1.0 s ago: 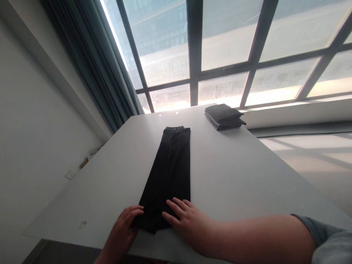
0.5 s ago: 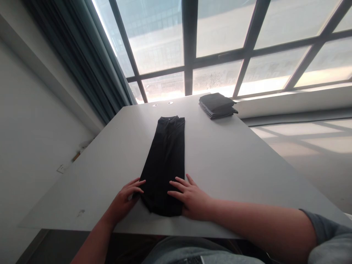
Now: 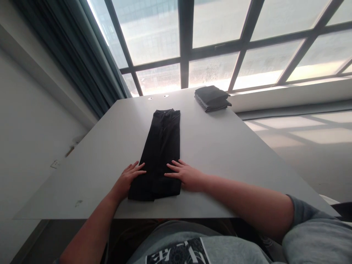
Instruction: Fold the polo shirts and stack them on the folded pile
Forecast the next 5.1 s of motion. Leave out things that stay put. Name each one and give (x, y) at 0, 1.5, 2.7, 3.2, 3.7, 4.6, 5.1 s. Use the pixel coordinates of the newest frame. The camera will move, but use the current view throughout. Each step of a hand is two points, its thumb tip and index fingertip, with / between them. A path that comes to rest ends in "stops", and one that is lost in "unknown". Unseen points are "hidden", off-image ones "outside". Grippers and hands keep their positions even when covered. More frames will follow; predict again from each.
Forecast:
black polo shirt: (161, 153) (165, 142) (165, 144) (167, 149) stops
left hand: (140, 179)/(146, 173) (147, 156)/(146, 155) (152, 139)/(153, 133) (156, 121)/(157, 120) unknown
right hand: (179, 183)/(164, 175) (185, 153)/(186, 153) (175, 137)/(176, 130) (175, 120)/(174, 117) (175, 114)/(174, 110) (179, 126)/(176, 121) (182, 129)/(180, 128)

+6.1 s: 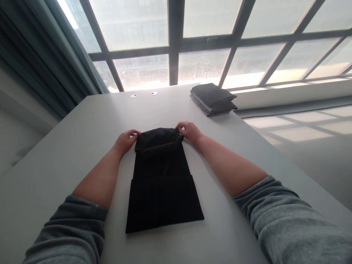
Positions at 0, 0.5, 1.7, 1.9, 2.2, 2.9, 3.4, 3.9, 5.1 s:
black polo shirt: (162, 178) (163, 178) (163, 181) (163, 180) (163, 180) (162, 179) (162, 173) (161, 173) (171, 182)
left hand: (138, 135)/(140, 134) (147, 132)/(148, 131) (178, 151)/(179, 141) (178, 145)/(178, 138) (180, 150)/(181, 142) (159, 139)/(157, 130) (147, 147)/(147, 138) (147, 218)/(167, 203) (139, 167)/(139, 170)
right hand: (179, 130)/(176, 130) (184, 128)/(177, 126) (181, 139)/(183, 136) (182, 140)/(183, 138) (187, 134)/(185, 134) (170, 141)/(168, 130) (169, 144)/(171, 133) (187, 212)/(171, 191) (196, 163)/(197, 152)

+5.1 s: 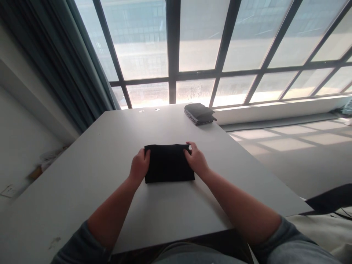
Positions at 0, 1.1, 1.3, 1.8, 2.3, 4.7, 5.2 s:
black polo shirt: (169, 163) (169, 166) (169, 168) (168, 175) (165, 172) (166, 113) (189, 93)
left hand: (149, 151)/(148, 155) (158, 157)/(156, 152) (157, 156)/(155, 155) (163, 156)/(163, 158) (156, 152)/(157, 157) (160, 158)/(163, 160) (162, 158)/(164, 159)
right hand: (185, 151)/(186, 145) (179, 155)/(181, 149) (178, 155)/(178, 150) (176, 158)/(172, 150) (175, 162)/(173, 144) (176, 92)/(164, 86) (196, 96)/(200, 90)

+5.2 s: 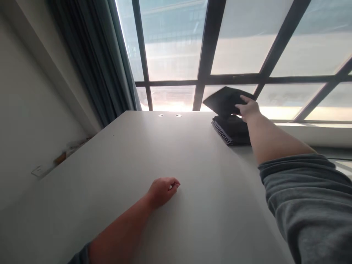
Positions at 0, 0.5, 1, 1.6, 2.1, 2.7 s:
black polo shirt: (227, 101) (234, 122) (238, 122) stops
left hand: (176, 185)/(179, 186) (175, 185)/(178, 186) (176, 184)/(179, 184) (170, 187)/(173, 188) (167, 203)/(172, 193) (165, 196)/(168, 182)
right hand: (236, 106)/(243, 98) (240, 129)/(244, 127) (209, 157)/(211, 149) (181, 190)/(186, 174) (190, 207)/(189, 184) (190, 206)/(188, 184)

